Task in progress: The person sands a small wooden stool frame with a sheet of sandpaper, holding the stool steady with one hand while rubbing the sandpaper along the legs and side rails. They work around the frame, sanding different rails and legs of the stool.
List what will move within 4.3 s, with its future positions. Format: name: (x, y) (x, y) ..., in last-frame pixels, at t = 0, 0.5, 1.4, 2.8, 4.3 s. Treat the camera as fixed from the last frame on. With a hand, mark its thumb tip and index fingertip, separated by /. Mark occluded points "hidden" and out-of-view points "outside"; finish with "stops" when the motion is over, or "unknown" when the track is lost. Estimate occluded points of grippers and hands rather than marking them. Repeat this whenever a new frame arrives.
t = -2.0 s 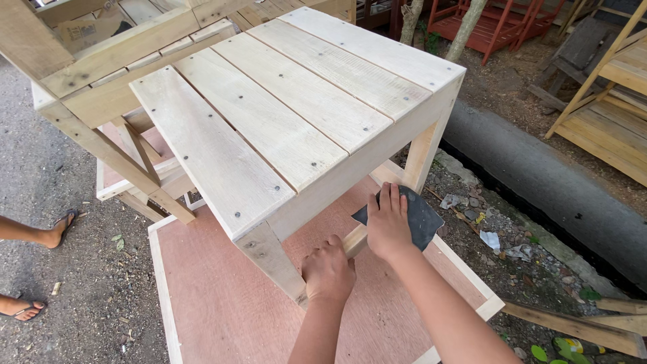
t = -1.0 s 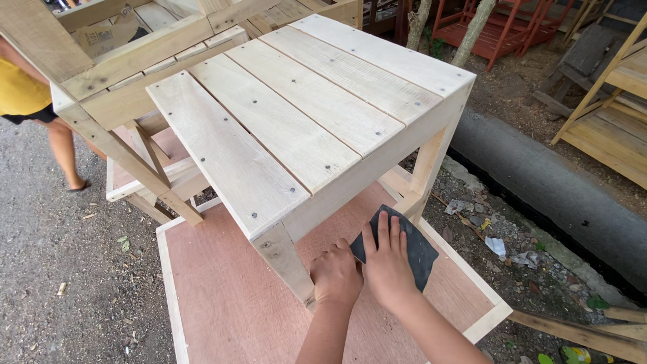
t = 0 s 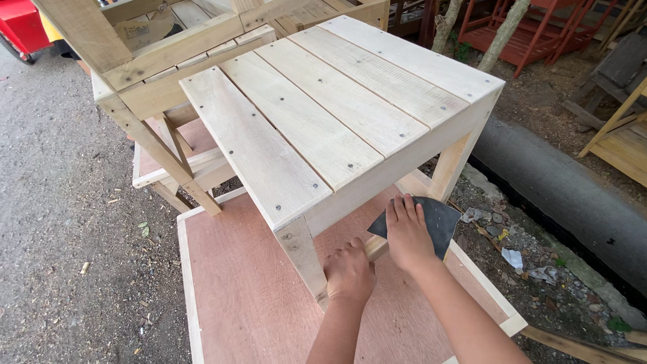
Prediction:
small pale wooden stool: (337, 154) (332, 156) (319, 158) (318, 154) (323, 151)
dark gray sandpaper sheet: (423, 224) (416, 239) (410, 252) (409, 230) (409, 240)
right hand: (397, 239)/(389, 209) (391, 248)/(387, 212) (378, 249)/(372, 213) (379, 248)/(374, 220) (381, 243)/(373, 210)

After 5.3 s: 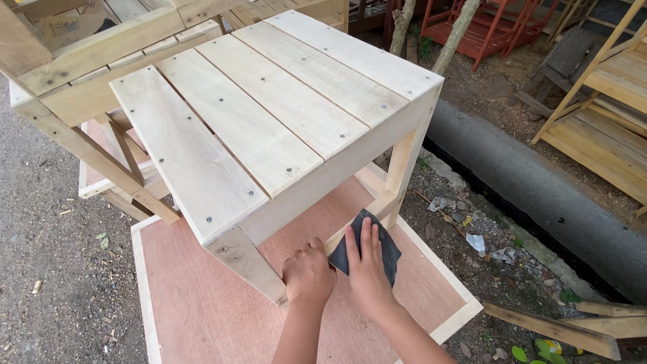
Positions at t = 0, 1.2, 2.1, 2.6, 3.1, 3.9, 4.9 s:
small pale wooden stool: (281, 154) (268, 160) (267, 167) (252, 175) (255, 180) (251, 185) (222, 193)
dark gray sandpaper sheet: (370, 249) (360, 240) (372, 221) (389, 196) (393, 210) (375, 205) (369, 182)
left hand: (322, 268)/(314, 256) (329, 242)/(322, 257) (339, 255)/(312, 264) (326, 234)/(297, 254) (321, 233)/(292, 255) (316, 201)/(304, 219) (307, 196)/(300, 211)
right hand: (369, 256)/(357, 212) (355, 225)/(385, 212) (358, 216)/(386, 196) (369, 184)/(401, 162) (351, 193)/(385, 157) (333, 204)/(350, 163) (336, 224)/(346, 174)

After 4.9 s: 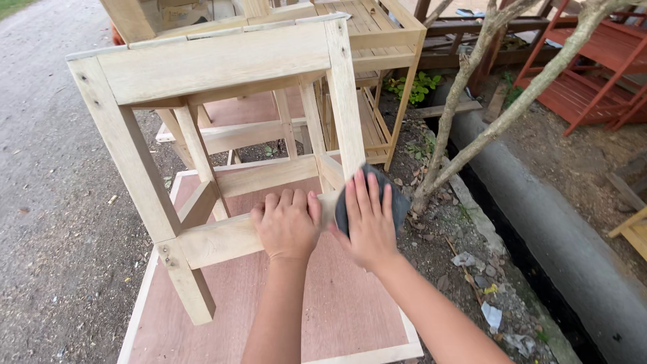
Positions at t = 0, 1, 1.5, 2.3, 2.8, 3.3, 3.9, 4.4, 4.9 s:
dark gray sandpaper sheet: (373, 202) (371, 195) (360, 226) (381, 258) (384, 251) (385, 245) (381, 254) (379, 243) (384, 266)
right hand: (331, 228)/(354, 187) (334, 227)/(353, 188) (342, 232)/(365, 195) (350, 272)/(358, 238) (354, 274)/(362, 239) (360, 273)/(373, 237) (355, 274)/(363, 239) stops

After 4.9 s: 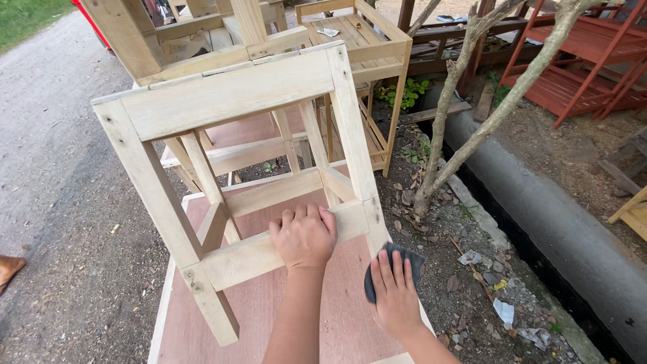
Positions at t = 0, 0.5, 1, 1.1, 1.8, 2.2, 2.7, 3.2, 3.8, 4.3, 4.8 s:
small pale wooden stool: (258, 185) (256, 184) (255, 185) (255, 185) (256, 185) (256, 185) (256, 186) (257, 186) (254, 183) (257, 183) (271, 185)
dark gray sandpaper sheet: (394, 272) (395, 258) (388, 221) (387, 216) (386, 212) (389, 230) (387, 220) (384, 207) (385, 200) (388, 215) (388, 196)
left hand: (318, 207)/(314, 219) (318, 206)/(314, 217) (318, 208)/(313, 218) (318, 208)/(313, 218) (325, 209)/(313, 223) (324, 209)/(314, 222) (325, 210)/(316, 222) (326, 209)/(316, 223) (326, 210)/(316, 225) (329, 210)/(319, 222) (297, 225)/(283, 221)
right hand: (362, 284)/(370, 247) (362, 265)/(382, 233) (355, 246)/(381, 211) (354, 246)/(379, 211) (350, 229)/(367, 193) (353, 250)/(371, 210) (353, 243)/(367, 205) (353, 234)/(366, 198) (357, 233)/(372, 196) (359, 240)/(373, 202) (354, 212)/(370, 173)

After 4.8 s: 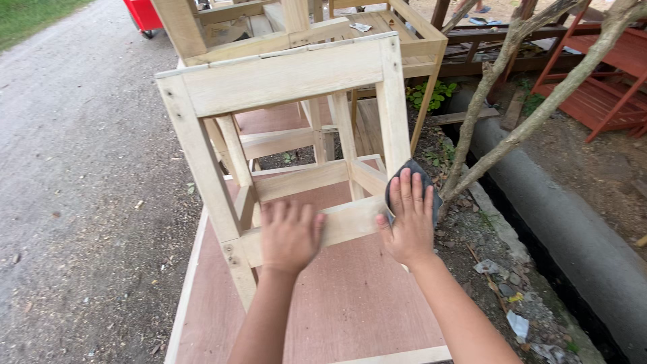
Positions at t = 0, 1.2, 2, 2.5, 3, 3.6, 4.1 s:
small pale wooden stool: (298, 172) (311, 171) (307, 173) (305, 171) stops
dark gray sandpaper sheet: (413, 193) (363, 228) (374, 232) (394, 229) (359, 249) (361, 246) (354, 249)
left hand: (322, 214)/(307, 208) (313, 214)/(303, 224) (312, 216)/(300, 230) stops
right hand: (377, 206)/(396, 169) (329, 230)/(351, 198) (361, 224)/(401, 219) (373, 226)/(412, 231) (360, 228)/(394, 227) (353, 232)/(393, 230) (346, 233)/(390, 226)

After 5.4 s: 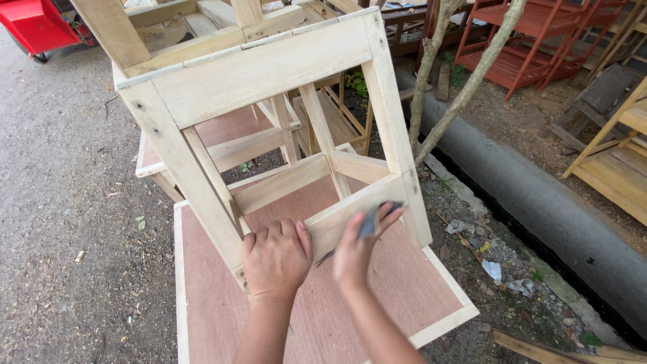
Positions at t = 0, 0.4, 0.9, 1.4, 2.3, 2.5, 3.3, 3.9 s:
dark gray sandpaper sheet: (371, 221) (358, 235) (347, 231) (391, 202) (392, 212) (365, 223) (396, 204) (418, 195)
right hand: (359, 215)/(393, 206) (349, 226)/(382, 210) (325, 228)/(363, 200) (351, 198)/(390, 177) (360, 192)/(402, 178) (337, 206)/(381, 182) (374, 175)/(415, 157) (393, 170)/(431, 159)

